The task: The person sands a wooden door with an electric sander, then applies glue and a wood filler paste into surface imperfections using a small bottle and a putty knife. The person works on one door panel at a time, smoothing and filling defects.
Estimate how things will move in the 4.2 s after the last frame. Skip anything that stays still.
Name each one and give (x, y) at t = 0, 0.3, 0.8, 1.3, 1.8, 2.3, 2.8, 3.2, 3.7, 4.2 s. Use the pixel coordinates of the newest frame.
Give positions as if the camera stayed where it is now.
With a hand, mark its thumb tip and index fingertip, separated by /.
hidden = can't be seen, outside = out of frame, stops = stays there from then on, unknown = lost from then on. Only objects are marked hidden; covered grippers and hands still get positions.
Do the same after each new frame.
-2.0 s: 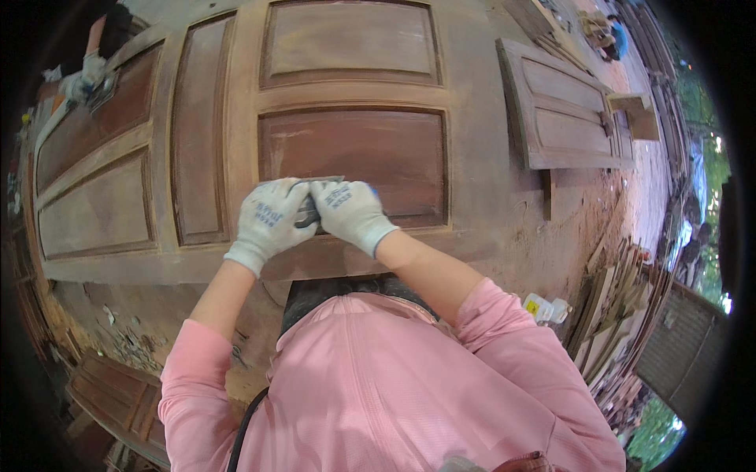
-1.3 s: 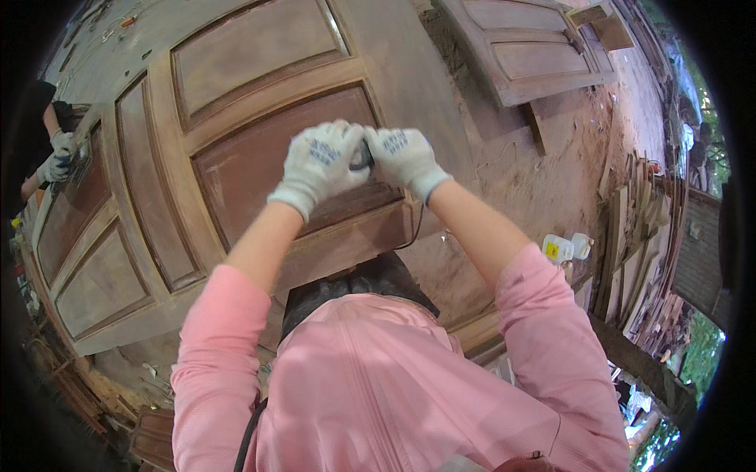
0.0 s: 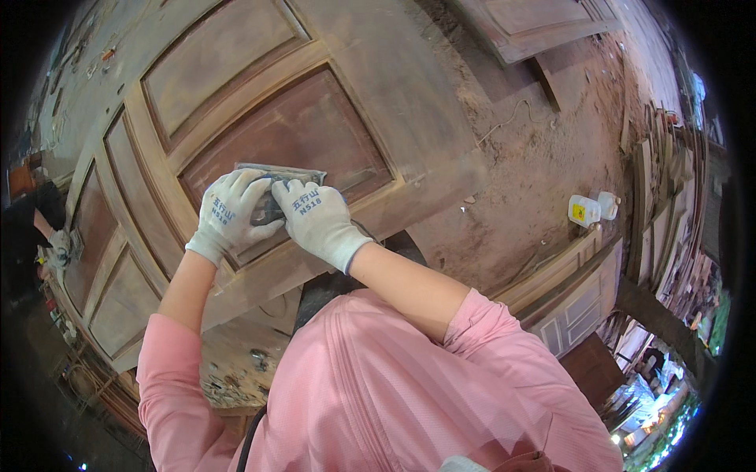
blue electric sander: (272, 196) (277, 189) (248, 193) (230, 186) (218, 167) (206, 144) (247, 130) (233, 123) (218, 117) (284, 218)
round tin of wood filler: hidden hidden hidden hidden (441, 342) (441, 342) (441, 342) (438, 337) (436, 334) (464, 294)
white glue bottle with red nozzle: hidden hidden hidden hidden hidden (437, 346) (437, 346) (437, 346) (433, 342) (478, 305)
left hand: (275, 219)/(268, 183) (265, 196)/(262, 171) (229, 179)/(225, 172) (211, 169)/(208, 156) (191, 143)/(196, 143) (187, 120)/(190, 117) (255, 175)/(248, 161) (269, 178)/(258, 161) (188, 115)/(183, 94) (270, 205)/(269, 179)
right hand: (286, 211)/(283, 191) (314, 215)/(321, 193) (350, 218)/(349, 181) (394, 229)/(413, 202) (366, 331)/(367, 332) (336, 363)/(331, 364) (405, 351)/(403, 351) (427, 337)/(426, 332) (423, 339)/(429, 337) (466, 314)/(477, 303)

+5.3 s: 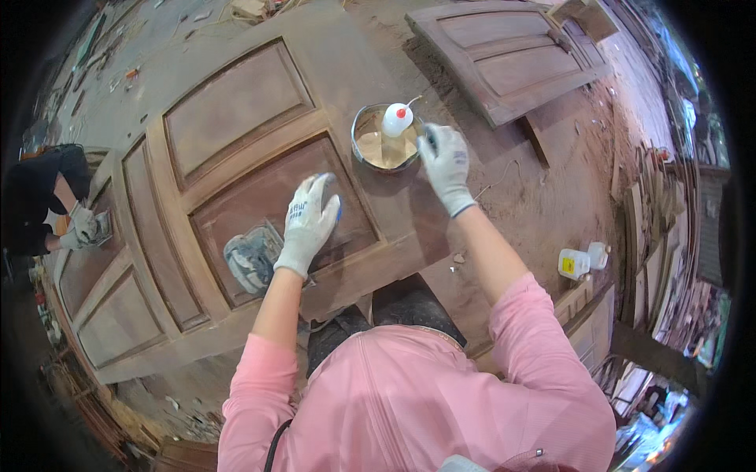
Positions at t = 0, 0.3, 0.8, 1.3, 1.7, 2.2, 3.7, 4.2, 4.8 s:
left hand: (330, 203)/(324, 184) (318, 205)/(302, 184) (326, 204)/(312, 181) (329, 203)/(314, 179) unknown
right hand: (420, 141)/(424, 131) (379, 141)/(378, 140) (364, 201)/(367, 194) (360, 229)/(361, 209) (359, 233)/(356, 209) (355, 235)/(354, 210) (359, 246)/(355, 216) (361, 258)/(357, 226) (362, 253)/(372, 217)

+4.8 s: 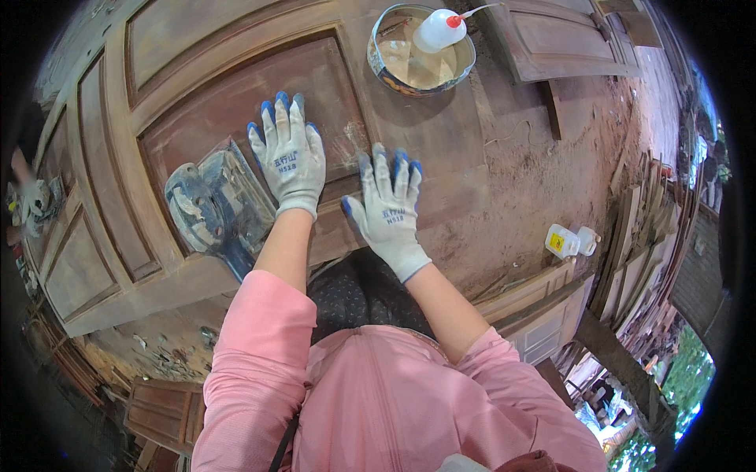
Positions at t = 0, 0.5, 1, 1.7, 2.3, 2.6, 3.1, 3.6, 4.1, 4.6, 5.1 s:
white glue bottle with red nozzle: (438, 31) (438, 31) (438, 31) (424, 181) (398, 194) (395, 195) (400, 194) (411, 195) (414, 203) (400, 222) (402, 222)
right hand: (348, 200)/(366, 155) (359, 203)/(373, 162) (439, 54)/(481, 35) (416, 202)/(431, 156) (391, 212)/(407, 170) (388, 211)/(405, 172) (391, 213)/(409, 173) (402, 209)/(420, 175) (404, 221)/(423, 179) (392, 240)/(408, 197) (394, 237)/(412, 196)

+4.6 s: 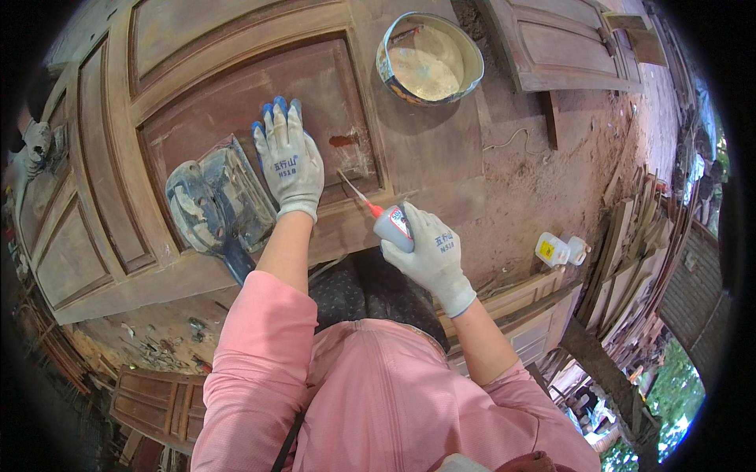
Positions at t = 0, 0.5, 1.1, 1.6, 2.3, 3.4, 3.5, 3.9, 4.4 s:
white glue bottle with red nozzle: (396, 228) (398, 227) (402, 230) (389, 227) (398, 226) (451, 166) (479, 106) outside outside
right hand: (387, 244)/(405, 203) (390, 242)/(410, 203) (393, 246)/(413, 208) (382, 242)/(401, 209) (390, 242)/(412, 209) (438, 181)/(466, 147) (458, 110)/(488, 81) outside (439, 45)/(444, 39)

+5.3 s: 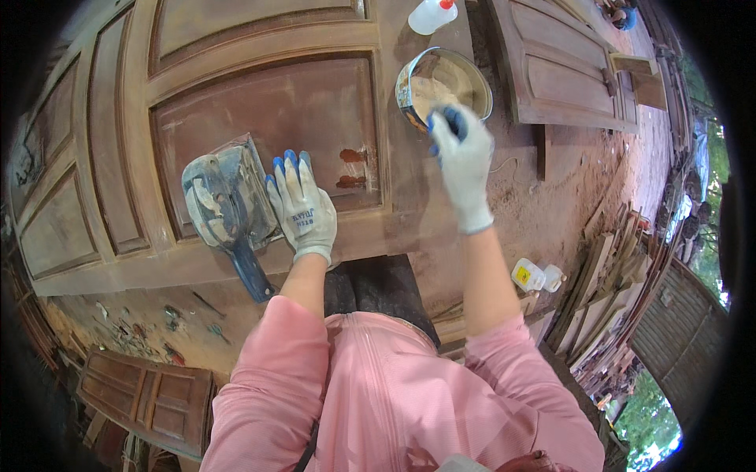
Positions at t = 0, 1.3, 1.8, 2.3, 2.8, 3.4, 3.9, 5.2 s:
right hand: (435, 115)/(436, 110) (374, 190)/(378, 182) (385, 195)/(389, 188) (362, 215)/(376, 185) (363, 210)/(376, 180) (358, 214)/(372, 181) (359, 216)/(377, 180) (360, 212)/(379, 175)

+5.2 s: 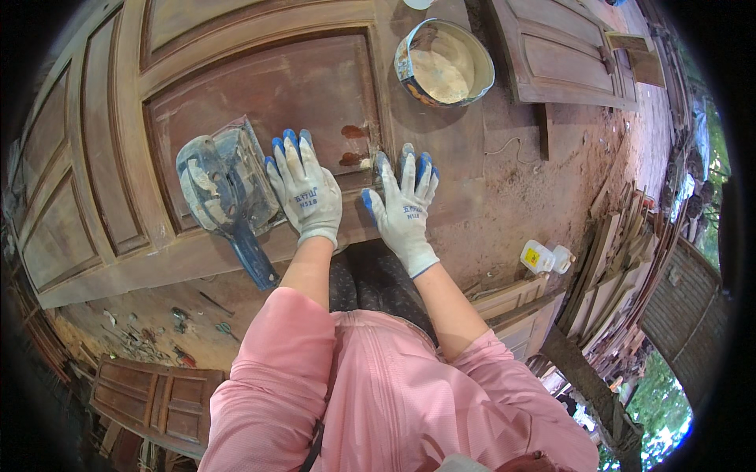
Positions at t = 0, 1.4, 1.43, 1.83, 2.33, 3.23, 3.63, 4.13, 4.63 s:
white glue bottle with red nozzle: (419, 2) outside outside (475, 67) (417, 229) (406, 225) stops
right hand: (365, 192)/(382, 154) (416, 2)/outside outside (441, 75)/(471, 47) (402, 245)/(424, 212) (392, 240)/(412, 213) stops

